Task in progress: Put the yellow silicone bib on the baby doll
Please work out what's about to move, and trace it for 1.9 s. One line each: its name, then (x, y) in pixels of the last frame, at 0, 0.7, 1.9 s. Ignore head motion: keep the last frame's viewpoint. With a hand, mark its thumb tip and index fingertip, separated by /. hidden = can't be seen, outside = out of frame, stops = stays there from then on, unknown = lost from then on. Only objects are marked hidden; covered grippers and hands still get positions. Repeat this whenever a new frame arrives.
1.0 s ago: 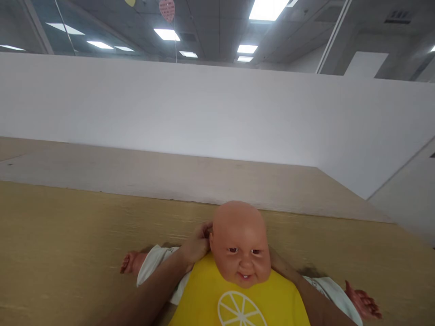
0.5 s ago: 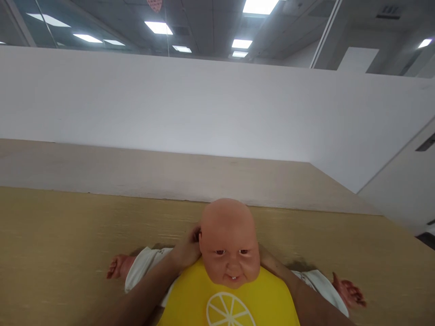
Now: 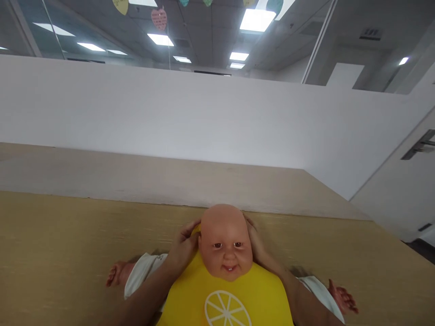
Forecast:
left hand: (207, 235)/(211, 221) (206, 238)/(214, 226) (218, 248)/(222, 209)
right hand: (240, 214)/(236, 223) (240, 221)/(238, 227) (237, 247)/(237, 246)

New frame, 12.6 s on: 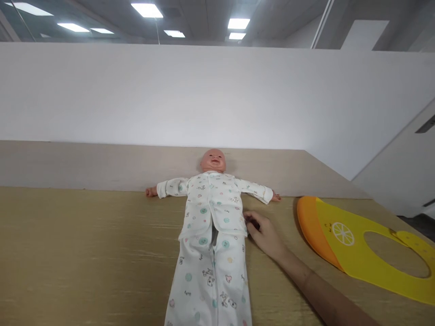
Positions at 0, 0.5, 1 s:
left hand: (206, 207)/(216, 210) (208, 148)/(220, 147) (225, 148)/(233, 157)

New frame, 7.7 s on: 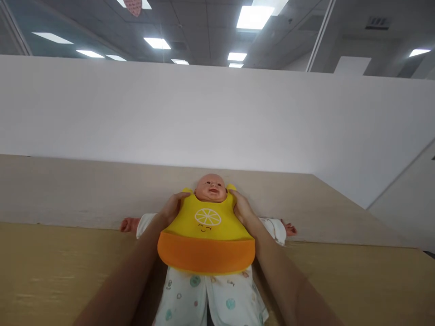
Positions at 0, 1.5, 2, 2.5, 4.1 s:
yellow silicone bib with orange pocket: (207, 227) (208, 269) (209, 270) (212, 268) (212, 273)
baby doll in white pajamas: (211, 190) (211, 208) stops
left hand: (192, 198)/(198, 197) (195, 221)/(201, 215) (193, 223)/(193, 201) (189, 221)/(178, 198) (188, 211)/(185, 206)

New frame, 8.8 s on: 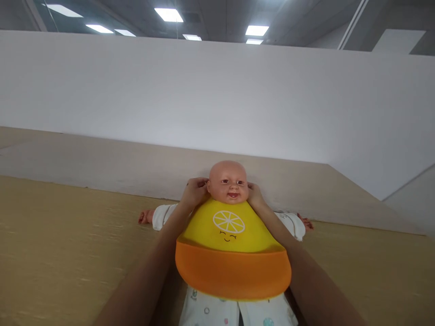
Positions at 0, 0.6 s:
left hand: (211, 187)/(215, 187) (214, 178)/(216, 185)

